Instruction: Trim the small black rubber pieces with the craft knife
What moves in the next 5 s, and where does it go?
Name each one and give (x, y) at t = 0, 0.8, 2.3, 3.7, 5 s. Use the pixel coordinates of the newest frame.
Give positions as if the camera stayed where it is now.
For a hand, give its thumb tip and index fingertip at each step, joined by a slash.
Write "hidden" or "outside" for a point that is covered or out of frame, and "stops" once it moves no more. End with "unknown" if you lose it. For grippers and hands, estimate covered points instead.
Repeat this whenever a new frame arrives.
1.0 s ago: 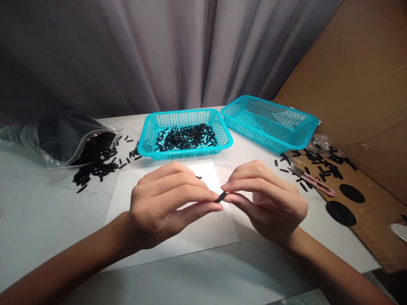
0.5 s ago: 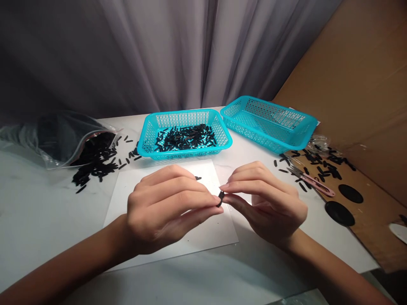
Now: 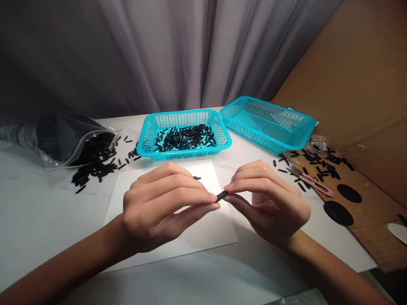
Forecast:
small black rubber piece: hidden hidden (207, 177) (219, 200) (219, 199)
left hand: (217, 200)/(211, 200) (222, 204)/(212, 203) (206, 180)/(203, 176) (220, 208)/(211, 201) (218, 202)/(207, 200)
right hand: (220, 193)/(225, 193) (222, 200)/(222, 197) (212, 177)/(214, 178) (219, 193)/(223, 194) (224, 198)/(226, 198)

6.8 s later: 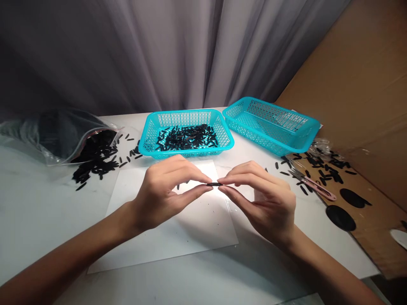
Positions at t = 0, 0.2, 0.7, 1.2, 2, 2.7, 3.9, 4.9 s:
small black rubber piece: hidden hidden hidden hidden hidden (204, 187) (214, 184) (217, 185)
left hand: (212, 185)/(213, 184) (213, 186)/(212, 186) (215, 190)/(211, 187) (217, 188)/(212, 185) (185, 158)/(181, 151) (209, 189)/(211, 189) (212, 185)/(208, 186) (213, 185)/(208, 188)
right hand: (220, 185)/(219, 184) (220, 188)/(220, 186) (221, 190)/(221, 188) (222, 190)/(221, 190) (206, 196)/(203, 194) (210, 188)/(210, 186) (221, 187)/(219, 185) (222, 189)/(219, 187)

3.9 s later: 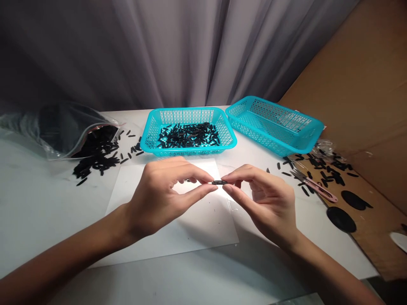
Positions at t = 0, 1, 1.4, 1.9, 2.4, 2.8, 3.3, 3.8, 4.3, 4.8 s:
small black rubber piece: hidden hidden hidden (199, 175) (201, 179) (213, 178) (217, 177) (219, 179) (223, 181) (223, 182)
left hand: (215, 183)/(211, 184) (217, 184)/(212, 186) (209, 179)/(209, 187) (183, 144)/(185, 138) (197, 177)/(197, 180) (208, 178)/(209, 178) (213, 179)/(211, 179) (216, 180)/(213, 179) (217, 183)/(212, 183) (216, 181)/(213, 185)
right hand: (224, 186)/(222, 183) (225, 187)/(223, 185) (226, 186)/(224, 190) (213, 183)/(209, 182) (214, 183)/(210, 182) (216, 179)/(214, 180) (222, 180)/(219, 179) (223, 182)/(220, 181) (225, 183)/(223, 184) (227, 182)/(225, 188)

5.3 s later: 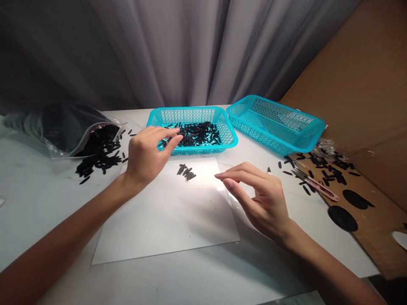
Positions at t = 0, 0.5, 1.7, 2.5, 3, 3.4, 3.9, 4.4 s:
small black rubber piece: hidden hidden (215, 178) (220, 180) (225, 192) (227, 198) (225, 186) (223, 183)
small black rubber piece: hidden hidden (208, 185) (210, 186) (216, 203) (217, 206) (213, 195) (209, 193)
left hand: (182, 137)/(183, 136) (191, 176)/(196, 180) (215, 179)/(212, 179) (217, 181)/(219, 182) (223, 198)/(223, 192) (224, 205)/(224, 198) (221, 188)/(227, 184) (223, 184)/(221, 187)
right hand: (223, 179)/(216, 181) (220, 182)/(216, 187) (218, 182)/(217, 186) (222, 184)/(220, 186) (224, 193)/(220, 197) (225, 200)/(223, 199) (223, 191)/(221, 192) (222, 190)/(219, 190)

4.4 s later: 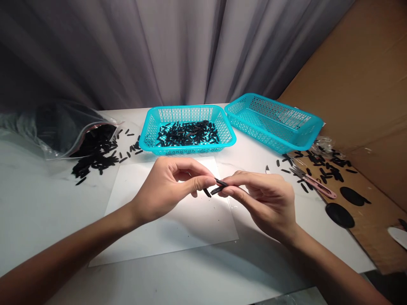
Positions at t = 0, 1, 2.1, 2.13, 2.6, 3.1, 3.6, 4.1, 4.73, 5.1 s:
small black rubber piece: (217, 190) (221, 182) (219, 176) (219, 176) (218, 182) (220, 180) (222, 183) hidden hidden hidden
small black rubber piece: (207, 192) (205, 189) hidden hidden (207, 192) (206, 191) (205, 194) (191, 164) (208, 183) (216, 177)
left hand: (221, 183)/(219, 186) (220, 180)/(216, 182) (196, 157)/(196, 147) (200, 164)/(201, 154) (216, 185)/(214, 183) (216, 183)/(217, 185) (216, 184)/(217, 189) (200, 148)/(195, 157) (222, 171)/(209, 158) (215, 181)/(212, 174)
right hand: (220, 189)/(217, 189) (225, 187)/(223, 182) (221, 181)/(222, 178) (221, 182)/(222, 178) (221, 186)/(223, 183) (223, 185)/(221, 185) (225, 186)/(223, 188) (225, 179)/(219, 189) (214, 186)/(212, 188) (223, 180)/(220, 182)

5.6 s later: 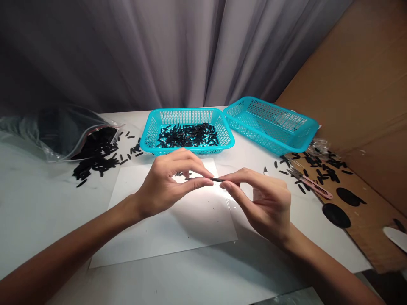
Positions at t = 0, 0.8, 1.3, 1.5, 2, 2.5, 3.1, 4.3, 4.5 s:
small black rubber piece: hidden hidden hidden hidden hidden hidden (202, 182) (214, 179) (215, 179)
left hand: (215, 181)/(214, 180) (214, 183)/(210, 188) (214, 183)/(211, 186) (214, 185)/(211, 188) (219, 191)/(216, 191) (190, 162)/(192, 159) (202, 183)/(206, 186) (213, 182)/(212, 178) (213, 183)/(212, 180)
right hand: (223, 182)/(219, 186) (226, 183)/(222, 193) (226, 181)/(221, 192) (225, 181)/(221, 194) (225, 178)/(220, 192) (214, 184)/(205, 184) (209, 185)/(204, 184) (217, 182)/(215, 180) (217, 182)/(215, 181)

